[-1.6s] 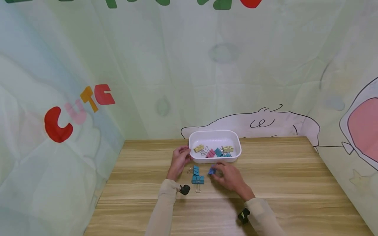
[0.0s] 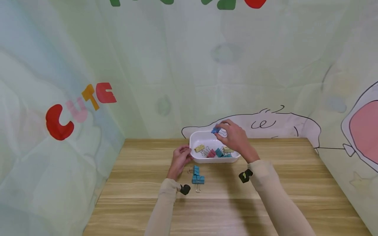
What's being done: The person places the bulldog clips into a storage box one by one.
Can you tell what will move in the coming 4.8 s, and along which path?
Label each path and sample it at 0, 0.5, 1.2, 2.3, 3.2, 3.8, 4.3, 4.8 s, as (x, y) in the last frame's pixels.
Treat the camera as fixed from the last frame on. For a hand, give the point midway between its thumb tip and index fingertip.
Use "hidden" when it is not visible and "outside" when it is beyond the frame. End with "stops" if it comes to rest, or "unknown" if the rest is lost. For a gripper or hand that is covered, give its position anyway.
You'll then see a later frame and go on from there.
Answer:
dark blue bulldog clip: (216, 130) (217, 129) (209, 144) stops
right hand: (208, 132) (209, 130) (208, 130) (196, 155) (194, 179) (194, 181) stops

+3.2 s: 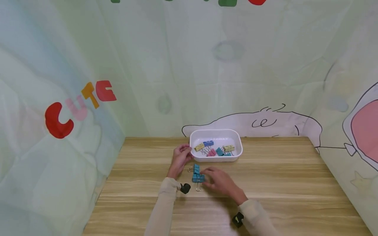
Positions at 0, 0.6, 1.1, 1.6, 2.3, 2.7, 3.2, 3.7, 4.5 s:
large teal bulldog clip: (198, 178) (198, 179) (200, 183) (201, 180) (211, 152) (216, 140) (220, 132) (223, 130) (223, 130)
right hand: (194, 177) (194, 179) (195, 183) (195, 180) (204, 154) (210, 142) (214, 134) (216, 132) (216, 132)

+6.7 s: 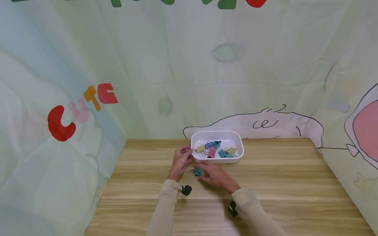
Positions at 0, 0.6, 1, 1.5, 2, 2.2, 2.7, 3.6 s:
small teal bulldog clip: (198, 172) (198, 172) (199, 172) (204, 170) (205, 165) (208, 157) (218, 139) (227, 134)
right hand: (189, 171) (188, 171) (190, 172) (195, 170) (196, 164) (199, 157) (209, 140) (219, 129)

